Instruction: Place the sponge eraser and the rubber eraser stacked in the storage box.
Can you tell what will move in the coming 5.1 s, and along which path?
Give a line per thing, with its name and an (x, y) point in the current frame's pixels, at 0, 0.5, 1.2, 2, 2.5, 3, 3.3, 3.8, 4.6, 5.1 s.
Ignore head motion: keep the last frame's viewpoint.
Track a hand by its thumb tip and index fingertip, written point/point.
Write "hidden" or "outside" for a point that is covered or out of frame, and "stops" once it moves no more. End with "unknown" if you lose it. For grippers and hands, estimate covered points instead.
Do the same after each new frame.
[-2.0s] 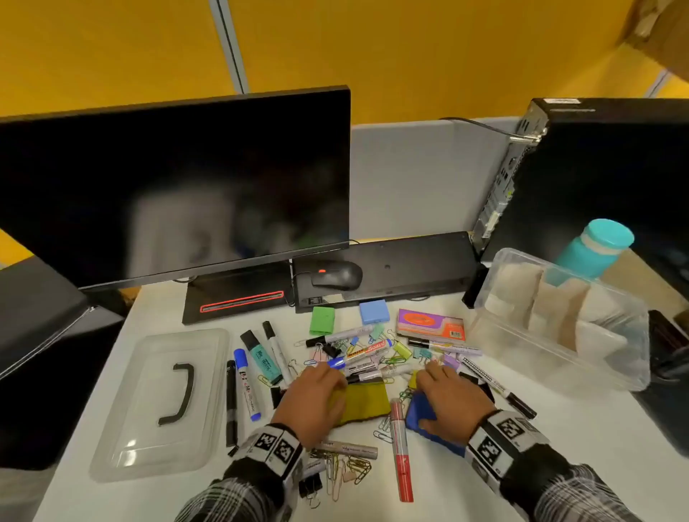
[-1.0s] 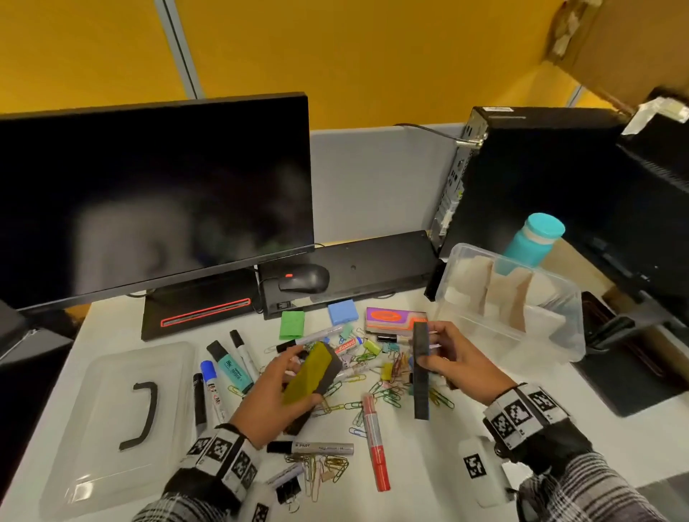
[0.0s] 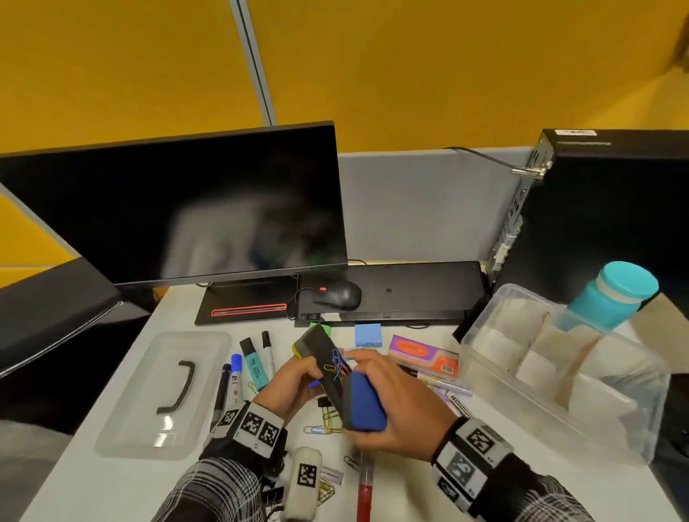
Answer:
yellow sponge eraser: (324, 364) (336, 367) (350, 367) (450, 372) (450, 377) (394, 365) (383, 363) (344, 308) (461, 277) (531, 298)
blue sponge eraser: (364, 403) (387, 413) (391, 360) (470, 380) (471, 387) (409, 372) (391, 372) (417, 332) (460, 264) (526, 285)
orange and purple boxed eraser: (423, 356) (423, 356) (423, 356) (423, 356) (408, 329) (381, 345) (364, 349) (362, 326) (461, 298) (534, 314)
left hand: (324, 377)/(341, 357) (333, 370)/(344, 352) (347, 374)/(358, 344) (427, 362)/(428, 333) (402, 347)/(399, 317) (388, 344)/(378, 338) (376, 349)/(368, 315) (329, 290)/(335, 292) (467, 303)/(427, 251) (529, 328)/(516, 282)
right hand: (343, 435)/(345, 373) (365, 445)/(366, 384) (364, 375)/(381, 334) (435, 385)/(447, 353) (438, 362)/(448, 338) (395, 320)/(384, 324) (389, 311)/(378, 322) (378, 302)/(393, 285) (518, 262)/(503, 259) (537, 251)/(528, 270)

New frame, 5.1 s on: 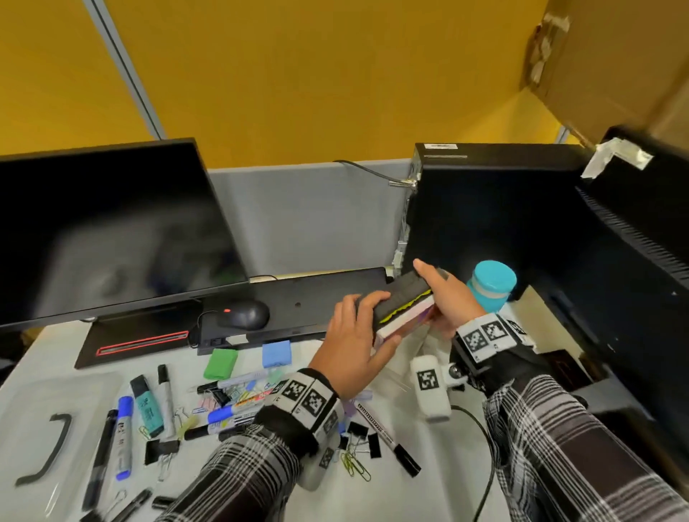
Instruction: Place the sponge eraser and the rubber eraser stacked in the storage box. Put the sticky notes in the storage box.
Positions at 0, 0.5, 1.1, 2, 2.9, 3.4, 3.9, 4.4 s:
yellow sponge eraser: (405, 305) (416, 310) (405, 326) (405, 345) (401, 346) (394, 343) (387, 339) (387, 339)
blue sponge eraser: (401, 293) (406, 303) (395, 321) (396, 338) (394, 341) (386, 338) (378, 336) (378, 336)
orange and purple boxed eraser: (408, 320) (423, 324) (416, 338) hidden hidden hidden (395, 345) (395, 345)
green sticky note pad: (221, 364) (221, 364) (221, 364) (221, 364) (221, 364) (221, 364) (221, 364) (209, 346)
blue sticky note pad: (277, 354) (277, 354) (277, 354) (277, 354) (277, 354) (277, 354) (277, 354) (273, 328)
left hand: (401, 335)/(389, 292) (412, 354)/(398, 311) (407, 364)/(389, 326) (395, 357)/(390, 359) (407, 352)/(397, 350) (247, 355)/(249, 335) (232, 365)/(209, 350) (216, 356)/(206, 349)
right hand: (409, 259)/(409, 276) (414, 267)/(416, 273) (398, 294)/(414, 287) (410, 315)/(410, 314) (402, 327)/(408, 322) (336, 304)/(339, 313) (275, 378)/(268, 344) (264, 338)/(270, 323)

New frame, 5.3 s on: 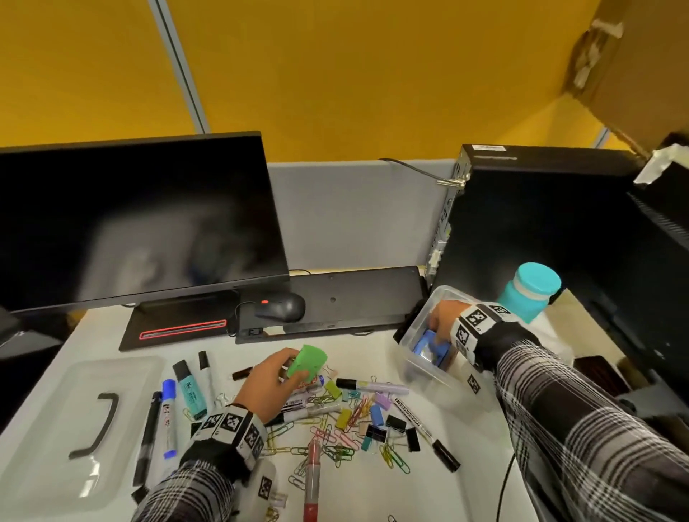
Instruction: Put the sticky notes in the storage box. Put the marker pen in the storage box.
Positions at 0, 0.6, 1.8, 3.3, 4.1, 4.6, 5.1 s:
green sticky note pad: (307, 363) (418, 330) (439, 326) stops
red marker: (312, 479) hidden hidden (310, 404) (383, 329) (482, 342) (462, 362)
silver marker with black cap: (241, 491) (241, 491) (241, 491) (241, 491) (392, 414) (487, 366) (480, 372)
slim white marker with black cap: (310, 412) (310, 412) (310, 412) (251, 429) (275, 414) (322, 398) (347, 398)
slim white marker with black cap: (263, 411) (263, 411) (263, 411) (263, 411) (273, 407) (317, 392) (342, 393)
left hand: (305, 371)/(306, 358) (413, 340)/(416, 322) (406, 385)/(417, 328) (235, 425)/(233, 427) (264, 431)/(270, 412) (315, 413)/(309, 409) (346, 417)/(341, 414)
right hand: (435, 347)/(436, 338) (423, 307)/(413, 324) (433, 313)/(444, 309) (311, 411)/(313, 386) (395, 343)/(377, 316) (506, 346)/(478, 326) (509, 348)/(502, 322)

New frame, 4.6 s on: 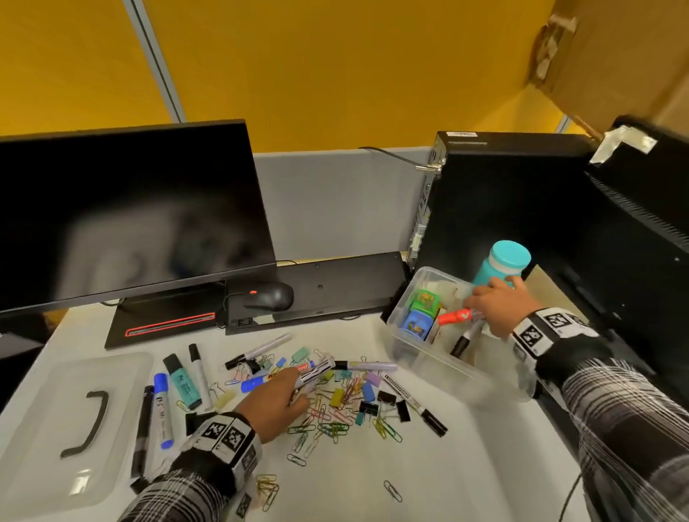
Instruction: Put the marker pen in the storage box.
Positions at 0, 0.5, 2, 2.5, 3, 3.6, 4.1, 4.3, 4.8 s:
red marker: (463, 314) (445, 334) (445, 334) (445, 334) (445, 334) (445, 334) hidden hidden hidden
white printed marker with black cap: (415, 405) (415, 405) (397, 391) (421, 352) hidden hidden hidden hidden hidden
lavender marker with black cap: (365, 366) (365, 366) (367, 366) (360, 368) (353, 365) (431, 330) (457, 332) (444, 331) (444, 331)
slim white marker with black cap: (315, 378) (339, 376) (460, 341) stops
slim white marker with black cap: (311, 372) (335, 371) (453, 337) stops
left hand: (311, 391)/(304, 388) (340, 391)/(335, 390) (349, 364)/(355, 351) (347, 367)/(351, 358) (342, 366)/(343, 358) (430, 343)/(425, 329) (458, 328)/(450, 310) (424, 350)/(421, 335) (253, 379)/(258, 365)
right hand: (484, 317)/(458, 301) (488, 319)/(480, 296) (407, 398)/(400, 382) (421, 364)/(422, 357) (449, 319)/(457, 318) (505, 345)/(523, 322) (503, 346)/(519, 327) (505, 347)/(521, 327) (351, 368)/(343, 360)

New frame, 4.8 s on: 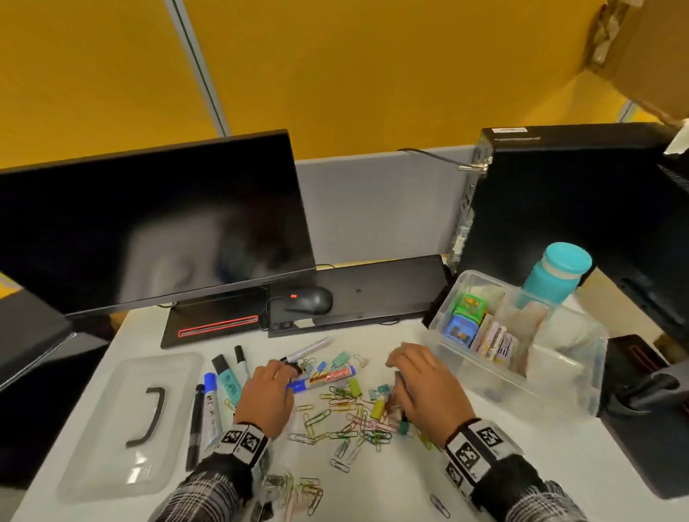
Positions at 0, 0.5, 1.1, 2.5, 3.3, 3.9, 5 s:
blue-capped marker with orange label: (323, 378) (319, 391) (345, 383) (464, 317) (511, 347) stops
lavender marker with black cap: (303, 352) (300, 352) (304, 368) (249, 367) (270, 347) (507, 324) (501, 341)
left hand: (295, 383)/(299, 369) (289, 365)/(293, 348) (290, 367)/(287, 360) (236, 368)/(252, 352) (263, 349)/(267, 333) (501, 339)/(482, 334) (404, 348)/(412, 334)
right hand: (394, 376)/(385, 367) (334, 394)/(325, 377) (337, 388)/(336, 374) (446, 324)/(444, 305) (510, 341)/(505, 319) (558, 356)/(564, 334) (551, 353)/(558, 329)

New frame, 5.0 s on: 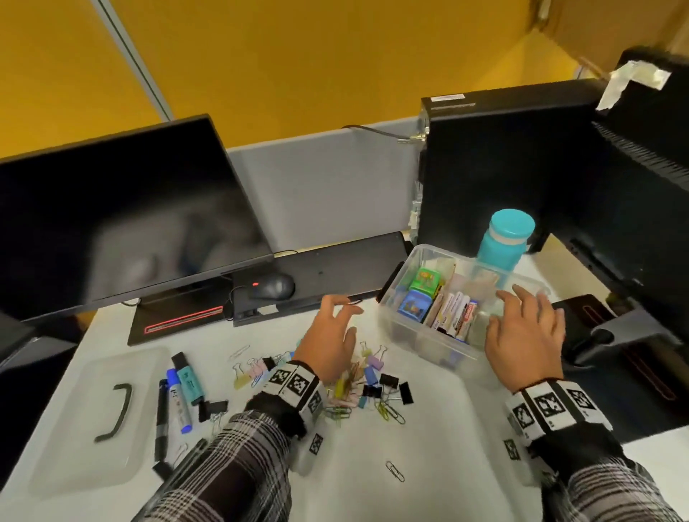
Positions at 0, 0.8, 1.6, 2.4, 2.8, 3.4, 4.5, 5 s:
white marker with blue cap: (179, 400) (179, 400) (182, 417) (128, 356) (131, 356) (230, 314) (335, 319) (343, 319)
teal highlighter: (187, 379) (187, 379) (187, 379) (187, 379) (182, 377) (294, 299) (443, 310) (443, 310)
black marker: (162, 420) (160, 428) (163, 398) (118, 359) (123, 361) (220, 326) (320, 331) (329, 330)
long black marker: (181, 468) (181, 468) (173, 498) (206, 374) (202, 374) (335, 314) (470, 251) (446, 283)
grey marker with black cap: hidden (174, 502) (170, 482) (189, 366) (201, 367) (313, 295) (463, 319) (463, 319)
left hand: (353, 326)/(362, 311) (130, 455)/(156, 435) (155, 433)/(171, 410) (126, 364)/(126, 351) (129, 365)/(127, 356) (228, 332)/(227, 328) (334, 330)/(335, 318) (343, 330)/(343, 318)
right hand: (493, 319)/(501, 294) (204, 493)/(205, 479) (192, 502)/(176, 485) (188, 387)/(205, 375) (195, 387)/(206, 373) (309, 325)/(312, 315) (468, 269)/(469, 270) (460, 302)/(449, 297)

